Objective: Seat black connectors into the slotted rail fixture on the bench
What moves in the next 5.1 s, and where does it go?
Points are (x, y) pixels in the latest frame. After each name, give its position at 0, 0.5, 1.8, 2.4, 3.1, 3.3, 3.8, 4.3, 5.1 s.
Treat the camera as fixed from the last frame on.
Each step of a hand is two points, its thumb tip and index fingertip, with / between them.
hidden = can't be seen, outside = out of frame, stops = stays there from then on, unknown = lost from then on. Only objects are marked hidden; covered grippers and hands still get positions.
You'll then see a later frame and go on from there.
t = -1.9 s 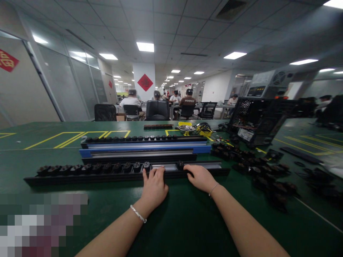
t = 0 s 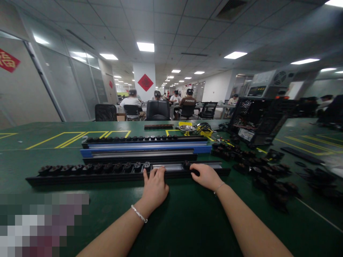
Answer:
black round connector: (186, 165) (188, 165) (191, 165) (194, 164) (196, 165) (196, 164) (196, 164) (198, 164) (201, 163)
right hand: (193, 173)/(189, 171) (193, 173)/(191, 171) (196, 169)/(194, 171) (199, 165)/(199, 169) (192, 165)/(192, 161) (192, 164)/(192, 161) (192, 165)/(192, 161) (194, 164)/(194, 162) (198, 164)/(198, 161)

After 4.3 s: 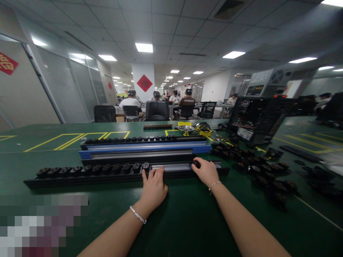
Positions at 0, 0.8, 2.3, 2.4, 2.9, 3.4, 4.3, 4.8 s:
black round connector: (197, 163) (200, 163) (208, 162) (208, 162) (212, 161) (213, 161) (220, 161) (222, 161)
right hand: (193, 164)/(193, 162) (196, 164)/(197, 161) (205, 162)/(206, 158) (206, 162)/(207, 158) (209, 162)/(211, 158) (211, 162)/(212, 159) (216, 162)/(218, 158) (218, 162)/(220, 159)

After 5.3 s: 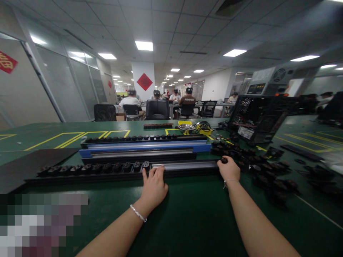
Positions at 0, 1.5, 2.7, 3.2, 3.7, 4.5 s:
black round connector: (224, 160) (236, 162) hidden hidden hidden hidden
left hand: (163, 183)/(166, 169) (162, 183)/(165, 168) (157, 178)/(152, 166) (156, 179)/(152, 166) (156, 177)/(151, 165) (154, 179)/(151, 166)
right hand: (220, 161)/(222, 158) (231, 163)/(233, 160) (218, 156)/(215, 154) (210, 163)/(208, 158) (210, 163)/(208, 159) (197, 170)/(199, 172)

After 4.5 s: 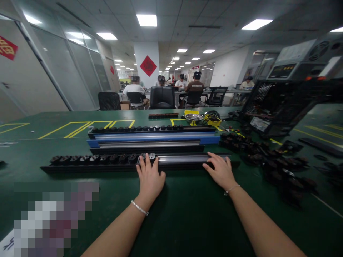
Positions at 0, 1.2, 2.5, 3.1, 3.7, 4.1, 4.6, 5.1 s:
black round connector: (153, 156) (153, 156) (167, 157) (170, 156) (172, 157) (173, 157) (174, 157) (178, 158)
left hand: (161, 172)/(157, 158) (161, 175)/(163, 160) (161, 172)/(165, 162) (164, 170)/(166, 159) (166, 172)/(167, 160) stops
right hand: (205, 164)/(206, 165) (194, 169)/(192, 162) (167, 159)/(167, 153) (168, 159)/(169, 153) (170, 159)/(171, 153) (170, 159)/(171, 153) (172, 158)/(172, 153) (175, 158)/(176, 153)

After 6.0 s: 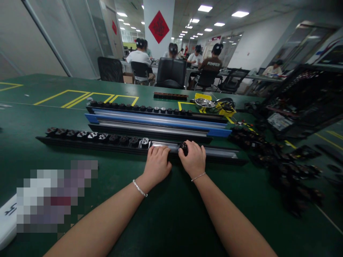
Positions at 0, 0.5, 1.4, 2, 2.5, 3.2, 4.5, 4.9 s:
black round connector: (184, 148) (185, 147) (186, 148) (189, 148) (191, 148) (196, 149) (203, 150) (203, 150)
right hand: (181, 149)/(184, 142) (183, 149)/(185, 142) (184, 149)/(186, 143) (187, 149)/(190, 143) (188, 150)/(190, 143) (194, 149)/(196, 144) (200, 150)/(201, 146) (200, 150)/(202, 145)

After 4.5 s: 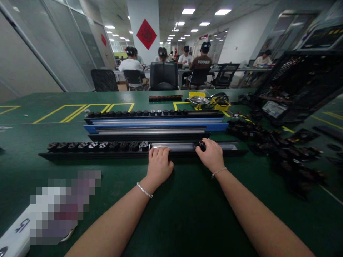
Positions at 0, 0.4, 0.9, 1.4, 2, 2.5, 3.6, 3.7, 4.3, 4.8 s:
black round connector: (202, 146) (202, 145) (205, 146) (206, 146) (208, 145) (213, 145) (216, 146) (216, 146) (216, 146) (221, 146)
right hand: (199, 146)/(199, 142) (199, 146)/(200, 141) (202, 147)/(203, 142) (203, 147)/(203, 144) (205, 146)/(206, 143) (210, 146)/(210, 144) (212, 146)/(212, 144) (212, 146)/(212, 144) (213, 146)/(213, 143) (217, 146)/(218, 142)

